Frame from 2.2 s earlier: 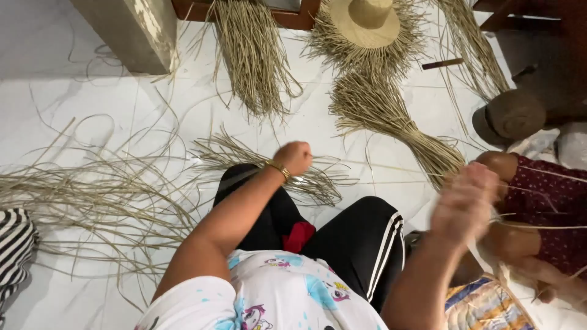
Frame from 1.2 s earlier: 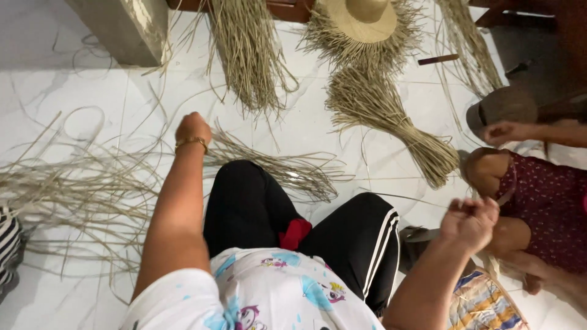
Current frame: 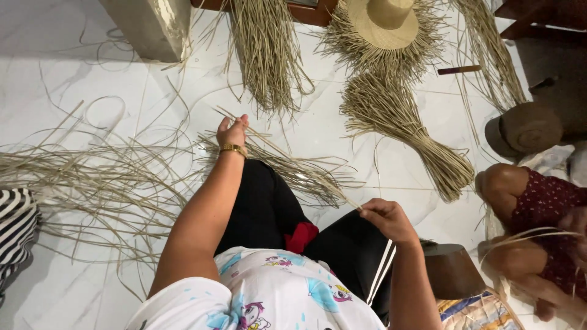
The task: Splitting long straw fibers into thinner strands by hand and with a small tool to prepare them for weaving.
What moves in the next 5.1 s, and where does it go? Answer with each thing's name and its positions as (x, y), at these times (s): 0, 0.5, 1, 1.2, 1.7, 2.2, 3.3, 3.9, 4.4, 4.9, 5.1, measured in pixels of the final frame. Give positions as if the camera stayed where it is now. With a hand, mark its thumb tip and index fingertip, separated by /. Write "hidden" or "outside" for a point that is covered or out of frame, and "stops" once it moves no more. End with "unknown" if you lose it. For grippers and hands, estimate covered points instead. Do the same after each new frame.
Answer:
thin straw strand: (301, 165) (296, 166) (274, 160) hidden hidden hidden hidden hidden hidden hidden hidden
thin straw strand: hidden hidden hidden hidden hidden hidden (299, 153) (354, 184) (364, 168) (333, 167) (342, 164)
left hand: (238, 119)/(225, 119) (225, 115)/(225, 115) (193, 139)/(185, 140) (205, 135)/(183, 128) (266, 120)/(265, 118) (266, 113)/(263, 115) (324, 211)/(326, 208) (324, 161)/(327, 162) (313, 165)/(312, 175) (302, 151)/(304, 152) (268, 138)/(270, 140)
right hand: (362, 214)/(358, 211) (361, 208)/(359, 206) (336, 190)/(336, 183) (333, 192)/(334, 188) (328, 195)/(333, 198) (328, 193)/(331, 197) (334, 215)/(333, 213) (402, 232)/(395, 231) (425, 183)/(417, 168) (375, 183)/(366, 186) (455, 191)/(448, 206)

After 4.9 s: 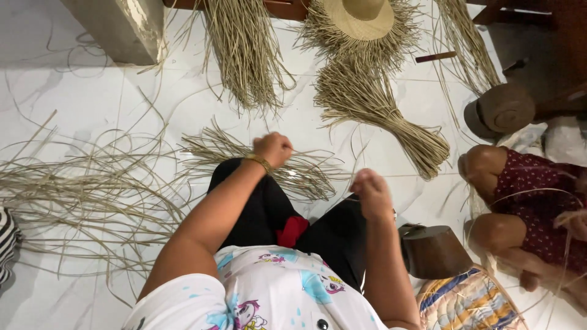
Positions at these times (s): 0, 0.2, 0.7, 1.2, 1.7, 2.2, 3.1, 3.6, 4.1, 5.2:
thin straw strand: (321, 163) (329, 160) (327, 152) (316, 172) (306, 180) (274, 171) (278, 167) (267, 164) hidden hidden
left hand: (289, 150)/(291, 151) (254, 140)/(256, 141) (307, 134)/(298, 125) (316, 157)/(313, 158) (302, 164)/(304, 167) (212, 123)/(202, 121) (194, 114)/(188, 116) (180, 131)/(177, 133) (184, 138)/(167, 133) (261, 151)/(261, 157)
right hand: (363, 176)/(355, 180) (440, 177)/(435, 192) (338, 158)/(336, 153) (315, 184)/(312, 180) (309, 195)/(307, 193) (346, 215)/(341, 216) (358, 211)/(354, 210) (352, 188)/(349, 190) (325, 193)/(323, 189) (318, 174)/(316, 168)

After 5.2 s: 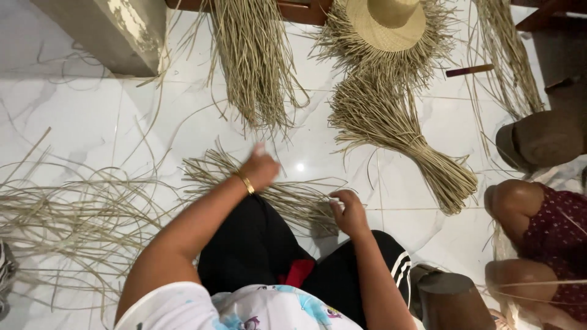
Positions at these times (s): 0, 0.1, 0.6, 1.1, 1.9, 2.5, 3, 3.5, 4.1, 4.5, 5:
thin straw strand: (273, 147) (279, 164) (313, 183) (341, 202) (312, 184) (342, 184) (319, 174) (280, 188) (271, 189) (277, 183) (260, 181)
small metal blade: hidden hidden (335, 226) (257, 143) (271, 158) hidden hidden hidden hidden hidden hidden
left hand: (271, 171)/(270, 176) (299, 202)/(292, 201) (337, 218)/(339, 217) (262, 142)/(264, 139) (275, 163)/(278, 161) (333, 187)/(332, 185) (337, 187)/(336, 189) (229, 131)/(214, 129) (177, 131)/(179, 125) (179, 136)/(182, 132) (173, 158)/(161, 165)
right hand: (333, 201)/(330, 194) (319, 210)/(315, 200) (344, 228)/(338, 230) (491, 310)/outside (350, 213)/(343, 219) (345, 195)/(345, 194) (330, 203)/(331, 200) (345, 252)/(332, 253) (358, 249)/(353, 247) (360, 224)/(358, 223) (336, 204)/(335, 198)

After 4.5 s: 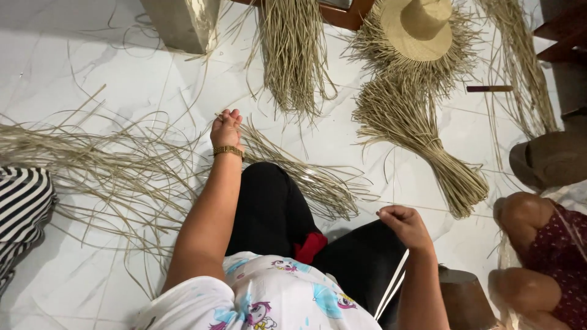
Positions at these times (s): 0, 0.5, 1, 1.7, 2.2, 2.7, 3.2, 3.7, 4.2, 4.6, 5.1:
thin straw strand: (307, 167) (285, 169) hidden hidden hidden hidden hidden hidden hidden hidden hidden
thin straw strand: hidden hidden hidden hidden (313, 155) (321, 155) (395, 181) (382, 206) (365, 194) (331, 194) (351, 198)
small metal blade: hidden hidden hidden hidden hidden (346, 215) (321, 129) (331, 145) (343, 164) (345, 179) (348, 198)
left hand: (224, 113)/(226, 110) (209, 136)/(197, 141) (287, 116)/(287, 115) (290, 115)/(290, 113) (336, 203)/(333, 204) (348, 219)/(348, 219) (326, 131)/(327, 132) (373, 205)/(371, 204) (348, 165)/(350, 162) (250, 104)/(253, 103) (343, 199)/(347, 197)
right hand: (380, 215)/(378, 214) (353, 201)/(353, 196) (358, 215)/(355, 213) (355, 203)/(357, 207) (340, 211)/(339, 210) (354, 222)/(354, 231) (514, 283)/(514, 287) (407, 200)/(388, 198) (371, 199)/(366, 204) (374, 244)/(372, 248) (351, 212)/(354, 213)

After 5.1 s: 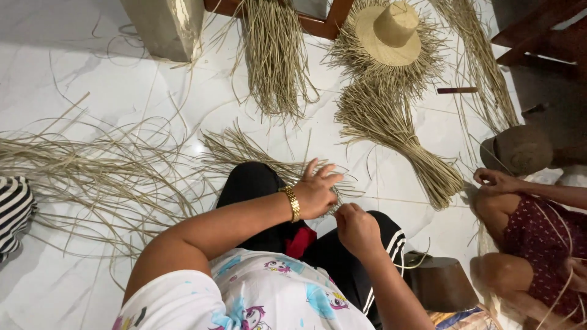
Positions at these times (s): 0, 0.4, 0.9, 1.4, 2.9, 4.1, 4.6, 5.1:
thin straw strand: (338, 204) (334, 207) (347, 190) (346, 172) (348, 169) (305, 164) (324, 195) (297, 189)
left hand: (330, 204)/(333, 203) (327, 203)/(328, 202) (239, 137)/(239, 139) (345, 168)/(346, 173) (346, 170)/(346, 175) (346, 196)/(341, 193) (310, 166)/(313, 168) (224, 129)/(219, 124)
right hand: (338, 217)/(341, 218) (336, 214)/(338, 214) (473, 219)/(481, 224) (351, 182)/(348, 181) (352, 178)/(347, 175) (351, 206)/(344, 191) (337, 216)/(329, 216) (367, 243)/(362, 244)

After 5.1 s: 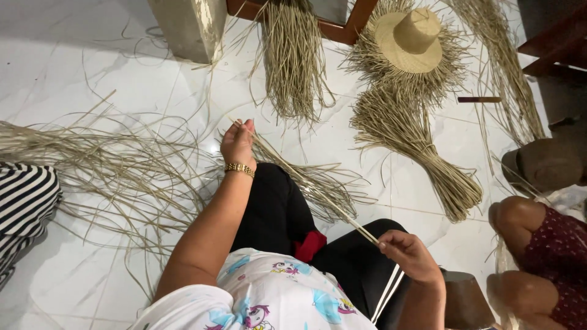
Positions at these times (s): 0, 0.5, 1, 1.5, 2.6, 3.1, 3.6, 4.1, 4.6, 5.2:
thin straw strand: (314, 189) (316, 186) (307, 177) (283, 168) (294, 166) (290, 170) hidden hidden hidden hidden
thin straw strand: hidden hidden hidden hidden hidden hidden hidden hidden (304, 176) (315, 191)
left hand: (245, 127)/(241, 122) (233, 122)/(233, 122) (214, 120)/(214, 119) (201, 138)/(208, 137) (209, 130)/(212, 126) (207, 128)/(209, 129) (271, 131)/(268, 133) (277, 133)/(267, 136) (271, 135)/(269, 137) (325, 224)/(325, 223)
right hand: (382, 247)/(377, 247) (405, 246)/(405, 250) (397, 223)/(394, 228) (349, 197)/(349, 190) (379, 198)/(372, 206) (357, 200)/(360, 196) (353, 215)/(357, 207) (353, 200)/(356, 200) (343, 204)/(341, 207) (328, 207)/(326, 209)

